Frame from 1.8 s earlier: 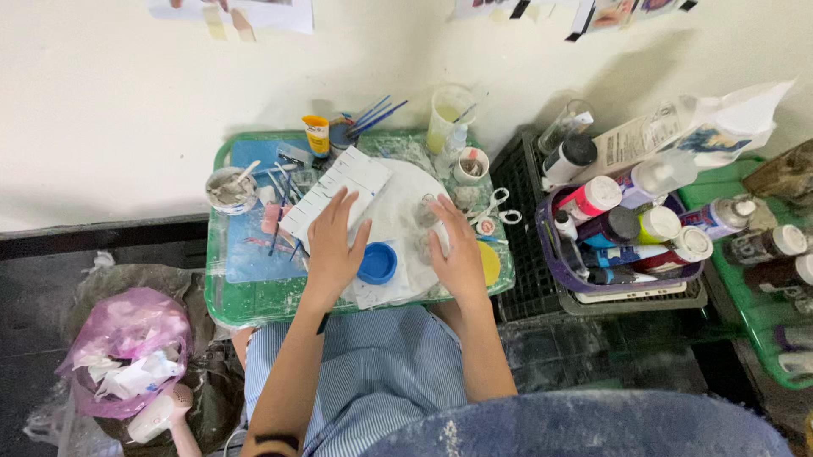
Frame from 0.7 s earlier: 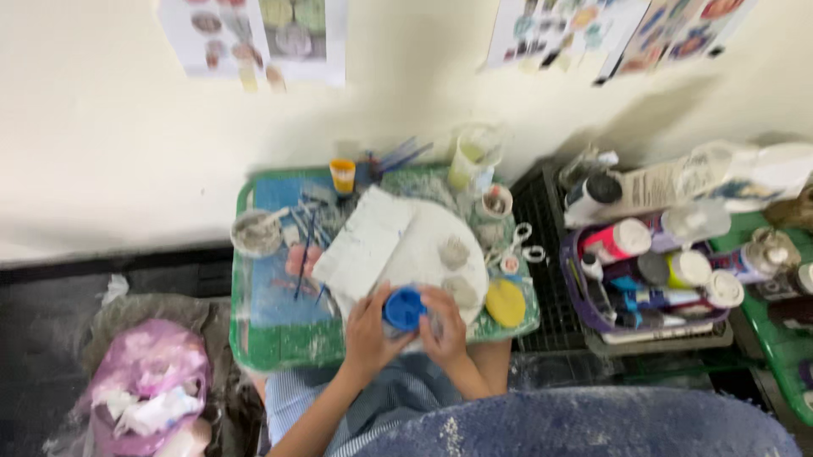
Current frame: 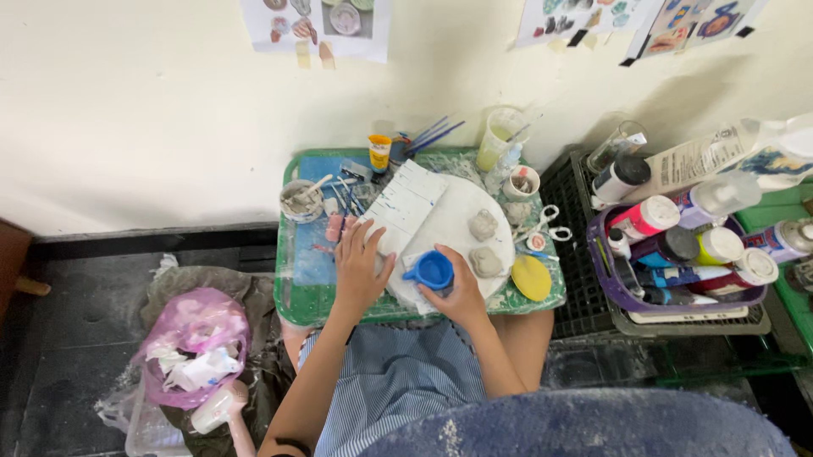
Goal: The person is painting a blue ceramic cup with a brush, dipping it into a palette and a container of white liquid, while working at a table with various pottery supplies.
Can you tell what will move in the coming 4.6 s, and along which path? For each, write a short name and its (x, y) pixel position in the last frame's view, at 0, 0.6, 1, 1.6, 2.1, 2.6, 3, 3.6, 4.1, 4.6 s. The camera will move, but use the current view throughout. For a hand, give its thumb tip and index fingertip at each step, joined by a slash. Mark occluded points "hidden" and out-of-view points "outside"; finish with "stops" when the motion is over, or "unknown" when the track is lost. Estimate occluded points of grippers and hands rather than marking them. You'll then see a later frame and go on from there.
blue ceramic cup: (433, 270) (415, 276) stops
white folding paint palette: (401, 208) (394, 222) (375, 224) (371, 216) (375, 229) (389, 212) (393, 208) (390, 211) (389, 221) (386, 223)
left hand: (393, 257)/(380, 230) (377, 263)/(355, 211) (372, 253)/(358, 201) (370, 246)/(356, 199) (368, 220)/(365, 197) (347, 178)/(352, 191) (354, 175)/(357, 175) (331, 202)/(342, 202) (331, 239)/(339, 224) (329, 243)/(335, 229)
right hand: (421, 286)/(440, 247) (431, 252)/(434, 219) (400, 233)/(372, 201) (399, 226)/(382, 212) (405, 246)/(380, 184) (446, 203)/(444, 177) (487, 247)/(494, 226) (486, 186)/(490, 171) (423, 134)/(447, 113) (423, 113)/(424, 114)

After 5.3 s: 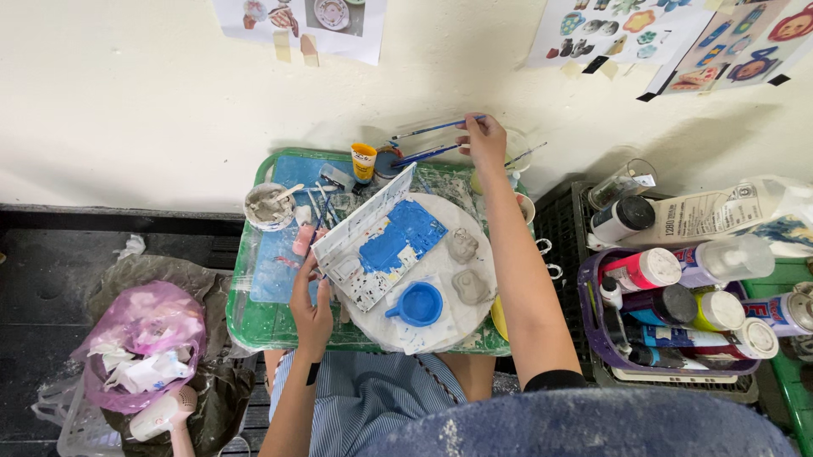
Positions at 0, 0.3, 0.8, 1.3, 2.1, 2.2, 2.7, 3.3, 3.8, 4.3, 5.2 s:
thin blue paintbrush: (438, 127) (430, 145) (511, 216) (428, 245) (426, 243) (417, 242) (419, 237) (422, 227) (458, 248) (472, 244) (472, 349)
left hand: (324, 280)/(314, 255) (328, 283)/(312, 254) (328, 313)/(318, 296) (317, 300)/(305, 287) (311, 299)/(297, 287) (311, 296)/(297, 285) (308, 294)/(296, 283) (307, 295)/(294, 284) (307, 293)/(297, 283) (307, 295)/(295, 285) (390, 326)/(385, 312)
right hand: (469, 114)/(465, 115) (451, 128)/(454, 127) (531, 221)/(522, 218) (446, 229)/(439, 232) (440, 219)/(435, 223) (435, 214)/(431, 218) (433, 214)/(429, 218) (434, 215)/(427, 218) (474, 239)/(465, 239) (496, 245)/(484, 241) (481, 350)/(483, 346)

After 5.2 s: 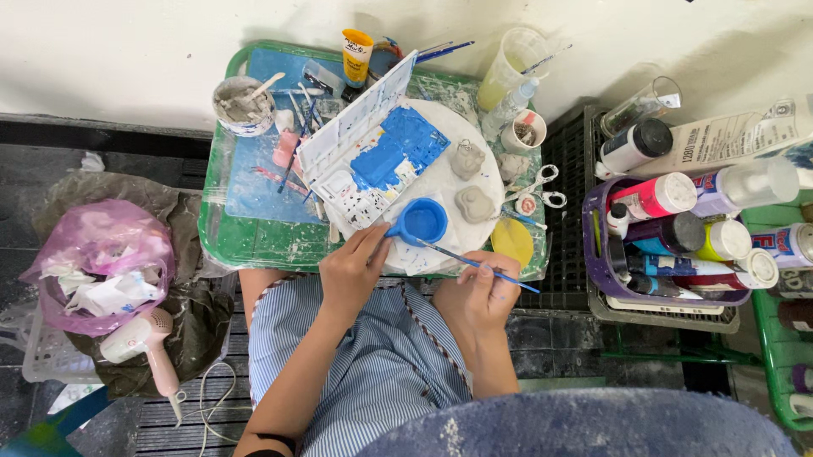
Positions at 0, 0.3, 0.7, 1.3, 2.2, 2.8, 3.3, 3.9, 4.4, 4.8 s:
blue ceramic cup: (423, 222) (423, 219) (421, 217) (422, 218) (431, 214) (432, 212) (435, 224) (442, 223) (465, 229) (485, 227)
thin blue paintbrush: (478, 265) (479, 270) (474, 263) (444, 282) (483, 278) (493, 278) (466, 199) (478, 196) (496, 197) (511, 192)
white paper tissue: (423, 250) (423, 250) (423, 250) (423, 250) (423, 250) (423, 250) (423, 250) (418, 235) stops
left hand: (387, 241)/(382, 226) (385, 239)/(382, 224) (384, 238)/(380, 223) (383, 237)/(381, 223) (409, 235)/(402, 223) (410, 235)/(402, 225) (409, 243)/(407, 230) (407, 242)/(401, 213) (391, 239)/(382, 220) (382, 244)/(372, 228)
right hand: (485, 268)/(486, 264) (483, 270)/(485, 266) (485, 263)/(481, 258) (441, 277)/(444, 273) (488, 280)/(487, 272) (500, 283)/(500, 274) (436, 245)/(466, 217) (439, 239)/(473, 210) (474, 235)/(498, 212) (513, 225)/(516, 204)

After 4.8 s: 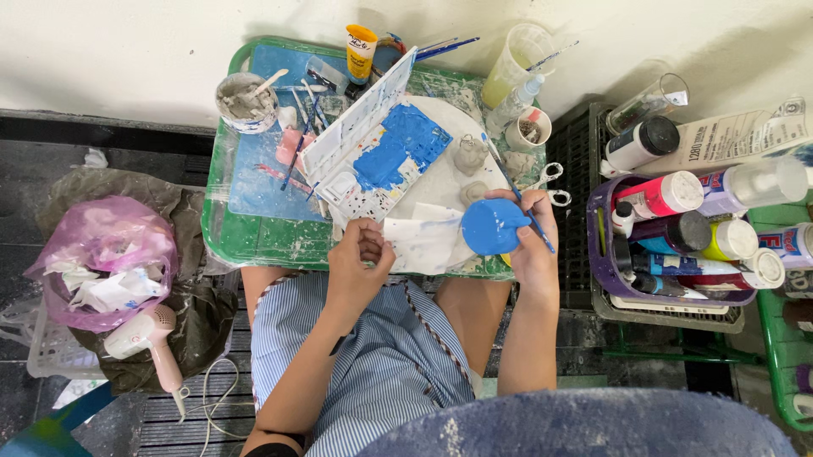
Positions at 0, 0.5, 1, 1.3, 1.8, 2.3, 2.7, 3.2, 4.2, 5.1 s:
blue ceramic cup: (492, 227) (485, 222) (482, 222) (476, 226) (465, 225) (466, 228) (467, 226) (444, 231) (419, 233) (402, 240)
thin blue paintbrush: (518, 193) (512, 191) (509, 192) (503, 194) (494, 197) (495, 200) (499, 202) (481, 205) (523, 257) (492, 277)
white paper tissue: (424, 237) (427, 264) (430, 264) (428, 264) (425, 263) (401, 276) (268, 227) (288, 238) stops
left hand: (389, 245)/(378, 228) (434, 241)/(436, 222) (444, 250)/(442, 248) (433, 245)/(428, 229) (430, 248)/(428, 245) (386, 290)/(399, 266) (282, 254)/(282, 230) (390, 278)/(367, 228) (426, 255)/(402, 211) (413, 259)/(387, 222)
right hand: (520, 226)/(523, 205) (509, 222)/(516, 203) (501, 222)/(512, 203) (498, 226)/(506, 206) (483, 230)/(496, 209) (486, 231)/(499, 211) (484, 230)/(501, 212) (454, 238)/(476, 211) (505, 261)/(515, 248) (500, 278)/(494, 271)

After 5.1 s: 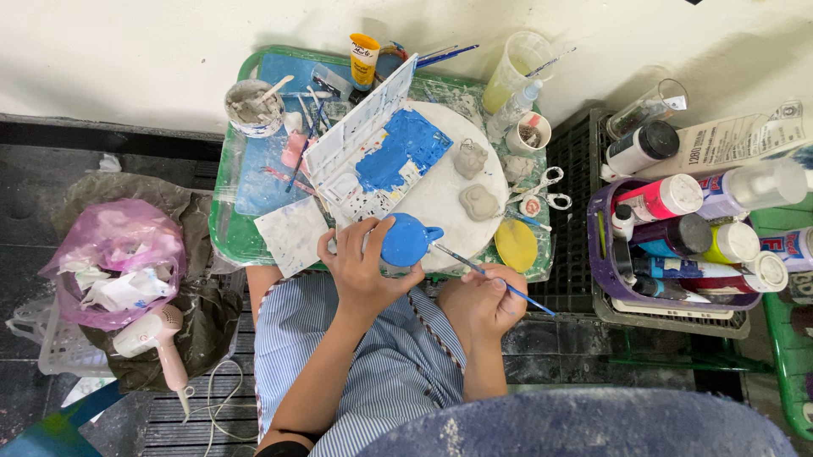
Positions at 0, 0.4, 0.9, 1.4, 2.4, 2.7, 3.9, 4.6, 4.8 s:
thin blue paintbrush: (493, 278) (498, 273) (501, 274) (500, 273) (486, 294) (489, 293) (491, 265) (493, 292) (511, 292)
left hand: (415, 260)/(390, 222) (413, 263)/(386, 226) (414, 263)/(392, 230) (414, 261)/(395, 231) (415, 265)/(393, 233) (415, 265)/(392, 233) (412, 267)/(387, 231) (405, 266)/(378, 223) (402, 260)/(373, 220)
right hand: (501, 279)/(495, 272) (507, 270)/(501, 268) (517, 270)/(506, 269) (514, 272)/(504, 269) (494, 300)/(488, 286) (496, 296)/(487, 283) (513, 262)/(496, 263) (502, 295)/(489, 284) (515, 285)/(500, 278)

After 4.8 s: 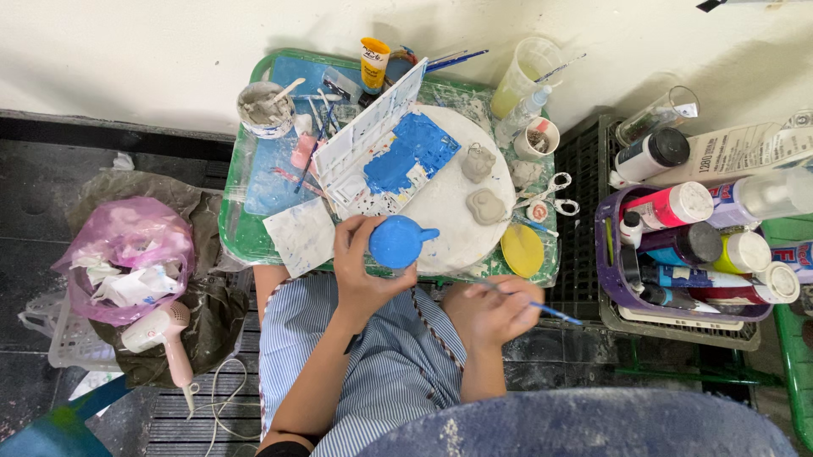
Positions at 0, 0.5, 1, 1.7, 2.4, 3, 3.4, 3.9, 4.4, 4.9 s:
blue ceramic cup: (396, 241) (361, 237) (371, 235) (394, 241) stops
thin blue paintbrush: (518, 297) (499, 204) (493, 198) (481, 252) (489, 269) (493, 264) (468, 263) (467, 253) (486, 249) (457, 268)
left hand: (410, 261)/(381, 220) (378, 256)/(342, 218) (385, 256)/(355, 218) (401, 262)/(381, 228) (408, 265)/(382, 228) (405, 263)/(383, 228) (402, 266)/(382, 227) (404, 263)/(366, 224) stops
right hand: (523, 290)/(507, 282) (468, 187)/(469, 183) (468, 183)/(470, 178) (479, 246)/(478, 245) (479, 259)/(477, 257) (484, 255)/(479, 255) (469, 254)/(468, 253) (460, 245)/(462, 244) (481, 241)/(478, 241) (452, 263)/(448, 259)

